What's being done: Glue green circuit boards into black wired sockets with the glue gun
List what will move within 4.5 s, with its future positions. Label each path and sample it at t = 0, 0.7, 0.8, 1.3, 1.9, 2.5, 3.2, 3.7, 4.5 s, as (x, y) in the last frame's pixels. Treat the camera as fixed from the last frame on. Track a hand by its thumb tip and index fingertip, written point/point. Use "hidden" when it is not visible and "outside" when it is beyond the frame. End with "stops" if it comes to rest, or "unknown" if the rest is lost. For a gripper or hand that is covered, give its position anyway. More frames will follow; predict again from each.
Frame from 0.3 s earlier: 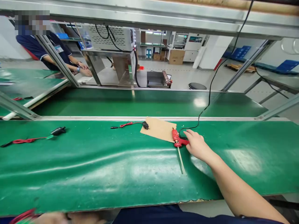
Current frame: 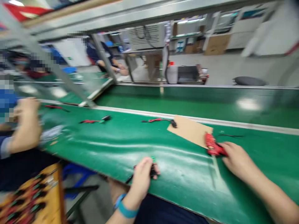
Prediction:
red hot glue gun: (213, 146) (218, 143) (219, 143) (194, 159) (192, 162) (194, 167) (193, 168) (192, 169) (213, 143)
black wired socket with green circuit board: (152, 169) (160, 164) (163, 163) (170, 161) (170, 163) (171, 162) (171, 161) (171, 160) (163, 182)
left hand: (153, 159)/(155, 168) (162, 157)/(164, 163) (164, 156)/(167, 162) (169, 157)/(171, 164) (171, 154)/(174, 163) (171, 155)/(174, 164) (169, 162)/(171, 167) (168, 161)/(170, 167) (162, 173)/(168, 186)

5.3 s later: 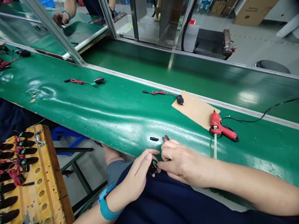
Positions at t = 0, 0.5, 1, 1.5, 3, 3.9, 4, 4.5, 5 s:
black wired socket with green circuit board: (154, 166) (152, 165) (153, 166) (155, 167) (158, 163) (127, 158) (121, 159) (107, 185) outside
left hand: (150, 155)/(160, 153) (153, 163)/(158, 150) (155, 169)/(157, 151) (155, 169)/(153, 143) (160, 165)/(159, 162) (129, 156)/(128, 151) (123, 158)/(124, 154) (108, 180)/(111, 177) outside
right hand: (164, 168)/(163, 172) (160, 165)/(163, 169) (160, 174)/(163, 176) (155, 172)/(152, 166) (159, 154)/(162, 160) (154, 156)/(150, 152) (140, 175)/(136, 172) (114, 186)/(114, 182) (123, 191)/(121, 187)

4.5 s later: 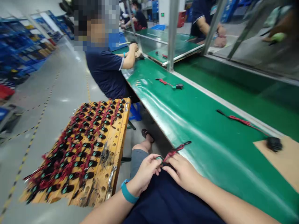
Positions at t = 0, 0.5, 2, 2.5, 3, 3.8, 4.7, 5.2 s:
black wired socket with green circuit board: (160, 161) (132, 176) (64, 213) (78, 196) (80, 194) (84, 191) hidden hidden
left hand: (164, 159)/(163, 158) (132, 174)/(135, 173) (65, 209)/(72, 210) (78, 191)/(81, 197) (79, 190)/(82, 198) (85, 199)/(84, 192) unknown
right hand: (166, 167)/(164, 164) (167, 176)/(165, 171) (78, 181)/(79, 182) (73, 178)/(77, 177) (75, 179)/(80, 177) (140, 150)/(140, 154) (182, 140)/(182, 138) (177, 90)/(179, 81)

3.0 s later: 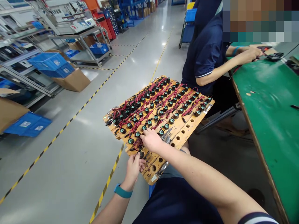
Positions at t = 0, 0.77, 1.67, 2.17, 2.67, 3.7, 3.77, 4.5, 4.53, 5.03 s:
left hand: (142, 151)/(139, 157) (142, 161)/(142, 154) unknown
right hand: (143, 139)/(143, 140) (217, 174)/(214, 177) outside outside outside outside outside outside outside outside

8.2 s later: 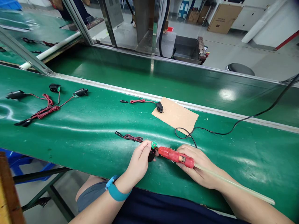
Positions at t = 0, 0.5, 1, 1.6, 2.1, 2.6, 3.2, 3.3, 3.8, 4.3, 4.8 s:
red hot glue gun: (176, 157) (177, 156) (177, 156) (176, 155) (176, 155) (177, 154) (175, 159) (175, 159) (196, 128) (196, 136) (196, 136)
black wired socket with green circuit board: (152, 153) (153, 153) (154, 153) (154, 153) (154, 152) (154, 153) (154, 152) (153, 152) (143, 165) (130, 195) (131, 189)
left hand: (153, 142)/(156, 150) (154, 144)/(158, 149) (153, 145)/(158, 150) (153, 146)/(156, 154) (153, 146)/(157, 153) (153, 146)/(157, 153) (153, 146)/(155, 154) (152, 145)/(155, 153) (144, 154)/(148, 164) (130, 182)/(138, 193) (126, 182)/(134, 169)
right hand: (179, 164)/(175, 160) (181, 163)/(177, 161) (181, 162)/(179, 162) (180, 162)/(182, 163) (181, 162)/(182, 163) (181, 160)/(186, 164) (180, 165)/(180, 163) (181, 164)/(179, 159) (200, 133)/(198, 127) (142, 193)/(138, 189) (139, 192)/(144, 194)

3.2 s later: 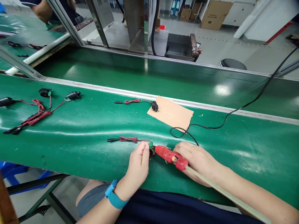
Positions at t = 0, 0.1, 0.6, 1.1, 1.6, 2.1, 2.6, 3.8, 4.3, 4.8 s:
red hot glue gun: (171, 157) (171, 157) (191, 125) (191, 132) stops
black wired socket with green circuit board: (150, 152) (149, 152) (140, 165) (127, 197) (128, 190) (128, 191) (130, 191) (135, 181) (135, 181) (131, 188)
left hand: (149, 146)/(152, 153) (148, 145)/(151, 153) (140, 154)/(145, 164) (126, 183)/(135, 193) (123, 183)/(131, 170) (131, 190)/(133, 175) (135, 192)/(136, 176) (140, 179)/(142, 179) (142, 178)/(142, 173) (140, 189)/(137, 189)
right hand: (176, 162)/(176, 160) (177, 162)/(175, 157) (195, 129)/(193, 124) (138, 194)/(135, 190) (136, 193)/(141, 195) (135, 192)/(141, 193) (138, 199)/(143, 198) (133, 188)/(140, 182) (134, 187)/(140, 181) (130, 196)/(132, 196)

